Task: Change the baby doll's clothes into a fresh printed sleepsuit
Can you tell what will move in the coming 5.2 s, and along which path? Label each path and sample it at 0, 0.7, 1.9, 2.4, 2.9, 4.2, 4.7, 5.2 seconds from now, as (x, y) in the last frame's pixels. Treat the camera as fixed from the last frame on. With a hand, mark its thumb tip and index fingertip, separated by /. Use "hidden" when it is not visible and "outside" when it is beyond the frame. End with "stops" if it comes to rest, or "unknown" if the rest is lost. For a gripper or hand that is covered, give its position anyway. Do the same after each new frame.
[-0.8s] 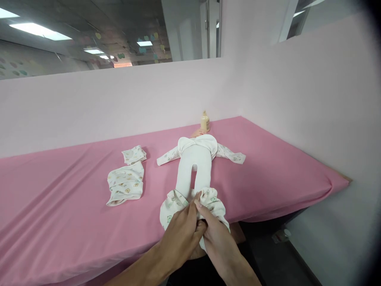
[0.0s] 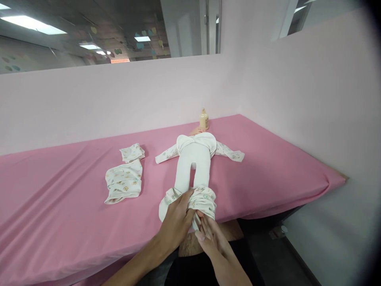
white printed baby trousers: (193, 203) (192, 195) (190, 190) (191, 183) (191, 188) (196, 184) (199, 186) (201, 188)
left hand: (192, 204)/(199, 189) (192, 196)/(198, 178) (179, 171)/(172, 177) (182, 146)/(180, 152) (183, 153)/(183, 155) unknown
right hand: (202, 227)/(201, 210) (220, 198)/(216, 197) (211, 160)/(216, 167) (208, 149)/(211, 155) (194, 150)/(198, 152) (179, 156)/(183, 153) unknown

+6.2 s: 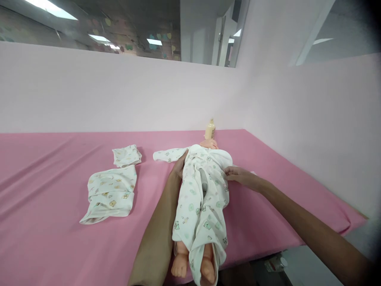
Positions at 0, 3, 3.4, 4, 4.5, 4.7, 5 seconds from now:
white printed baby trousers: (202, 203) (202, 203) (209, 208) (203, 210) (207, 218) (207, 218) (209, 221)
left hand: (191, 150)/(201, 153) (216, 163)/(212, 156) (185, 257)/(194, 241) (163, 245)/(167, 231) (162, 260)/(169, 253) (160, 266)/(175, 260) (162, 271)/(170, 257)
right hand: (226, 179)/(224, 179) (227, 161)/(222, 162) (233, 234)/(230, 216) (223, 253)/(224, 255) (240, 277)/(239, 277) (229, 274)/(231, 270) (238, 277)/(238, 281)

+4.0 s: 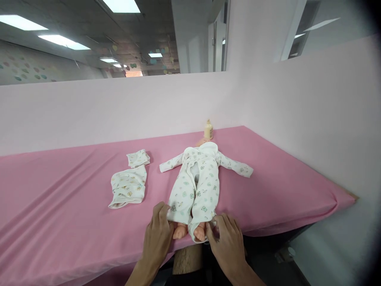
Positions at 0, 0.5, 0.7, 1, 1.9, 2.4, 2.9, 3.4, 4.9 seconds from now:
left hand: (166, 218)/(169, 209) (165, 227)/(169, 221) (163, 230)/(173, 225) (165, 232)/(170, 223) (189, 151)/(186, 151) (181, 152)/(181, 154) (179, 162)/(179, 159) (181, 167)/(182, 167) (187, 164)/(188, 162)
right hand: (212, 224)/(213, 226) (224, 238)/(221, 237) (215, 237)/(216, 232) (220, 237)/(219, 238) (212, 151)/(215, 151) (219, 155)/(221, 156) (222, 163)/(226, 162) (220, 166)/(225, 172) (209, 167)/(209, 167)

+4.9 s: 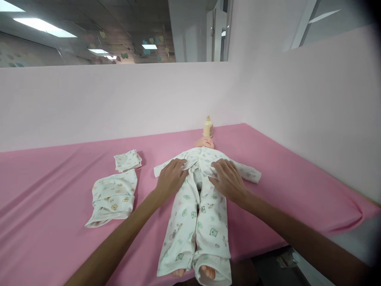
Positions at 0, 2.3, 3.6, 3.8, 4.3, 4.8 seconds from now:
white printed baby trousers: (197, 221) (198, 225) (205, 213) stops
left hand: (185, 170)/(186, 167) (191, 179)/(190, 169) (183, 163)/(186, 164) (189, 165)/(185, 161) (198, 153)/(201, 157) (198, 150)/(201, 151)

